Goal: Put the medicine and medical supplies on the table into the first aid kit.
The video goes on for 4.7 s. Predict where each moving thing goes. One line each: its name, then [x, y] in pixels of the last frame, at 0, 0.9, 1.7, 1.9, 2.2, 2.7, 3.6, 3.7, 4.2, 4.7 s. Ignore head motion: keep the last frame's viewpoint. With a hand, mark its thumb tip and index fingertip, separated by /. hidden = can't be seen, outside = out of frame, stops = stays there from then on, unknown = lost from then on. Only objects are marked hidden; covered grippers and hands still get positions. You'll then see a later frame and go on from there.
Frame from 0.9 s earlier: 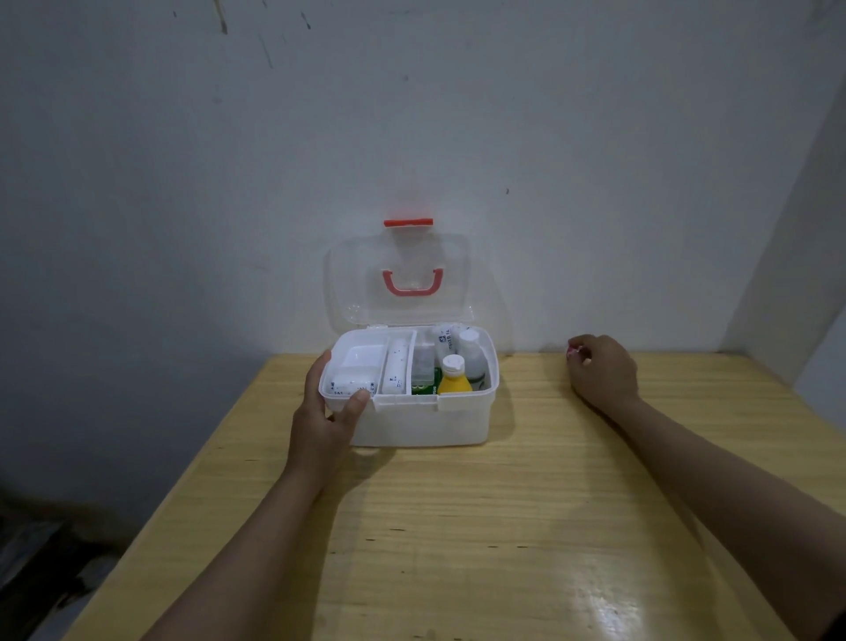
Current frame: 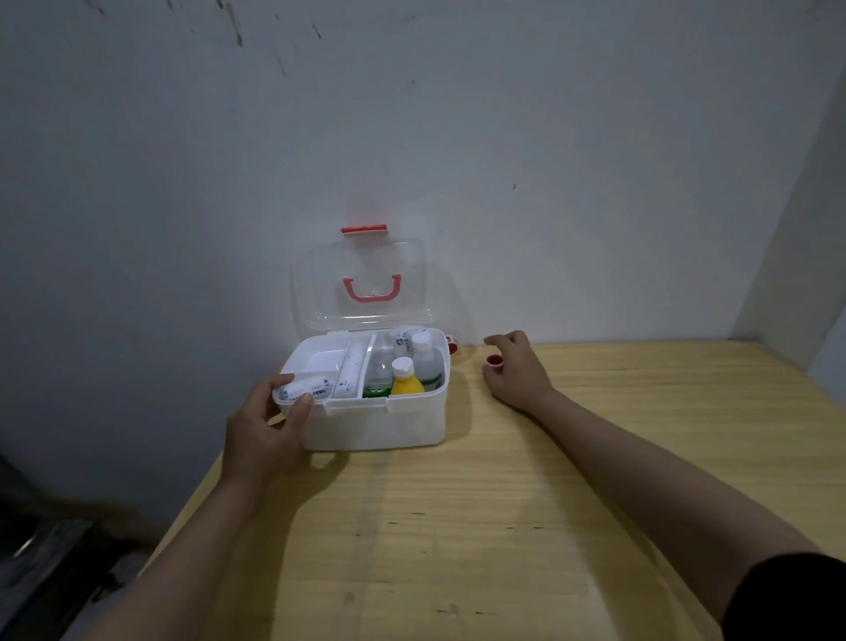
white first aid kit with clear hinged lid: [366, 390] [359, 391] [393, 394] [423, 404] stops
red and white tape roll: [494, 361] [469, 355] [405, 305] [400, 318] [392, 337] [381, 366] [381, 366] [381, 366] [387, 361] [392, 351]
red and white tape roll: [451, 345] [453, 354] [386, 301] [353, 343] [359, 364] stops
left hand: [311, 395]/[298, 377] [292, 396]/[285, 374] [331, 398]/[316, 371] [361, 407]/[342, 372] [364, 408]/[345, 372] [364, 408]/[346, 373] [365, 403]/[339, 366] [361, 396]/[336, 355] [389, 357]/[393, 347] [387, 338]/[383, 342]
right hand: [489, 365]/[487, 341] [454, 364]/[455, 357] [387, 317]/[392, 301] [352, 350]/[357, 337] [356, 367]/[363, 355] [419, 286]/[430, 284] [488, 286]/[500, 283] stops

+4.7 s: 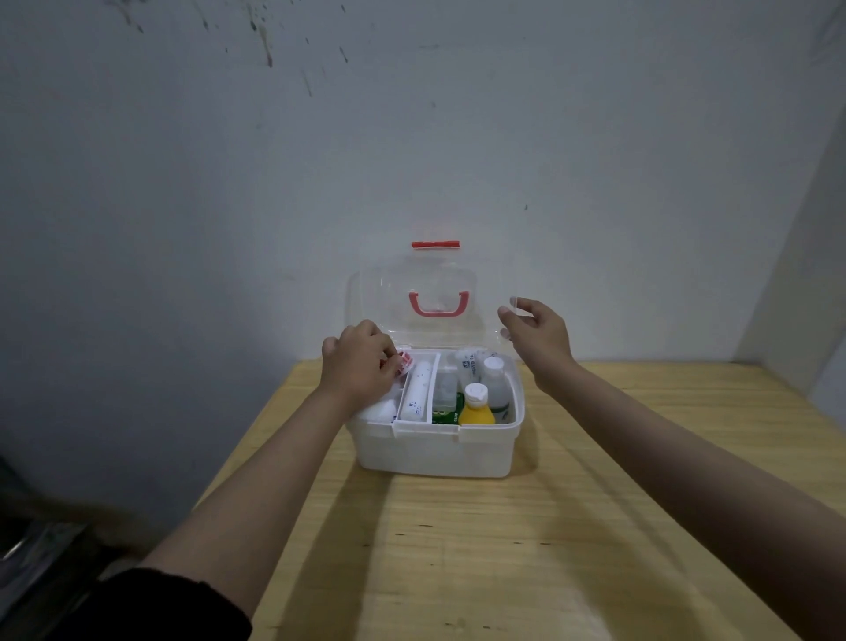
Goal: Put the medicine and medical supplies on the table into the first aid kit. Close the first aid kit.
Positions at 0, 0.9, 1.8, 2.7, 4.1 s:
white first aid kit with clear hinged lid: [435, 416] [435, 416] [437, 414] [432, 415] [444, 388]
left hand: [398, 350]/[394, 353] [404, 354]/[399, 349] [412, 396]/[351, 342] [370, 379]/[362, 361] [392, 350]/[378, 332]
right hand: [500, 307]/[510, 301] [502, 309]/[510, 301] [536, 290]/[511, 306] [450, 377]/[481, 345] [454, 404]/[487, 337]

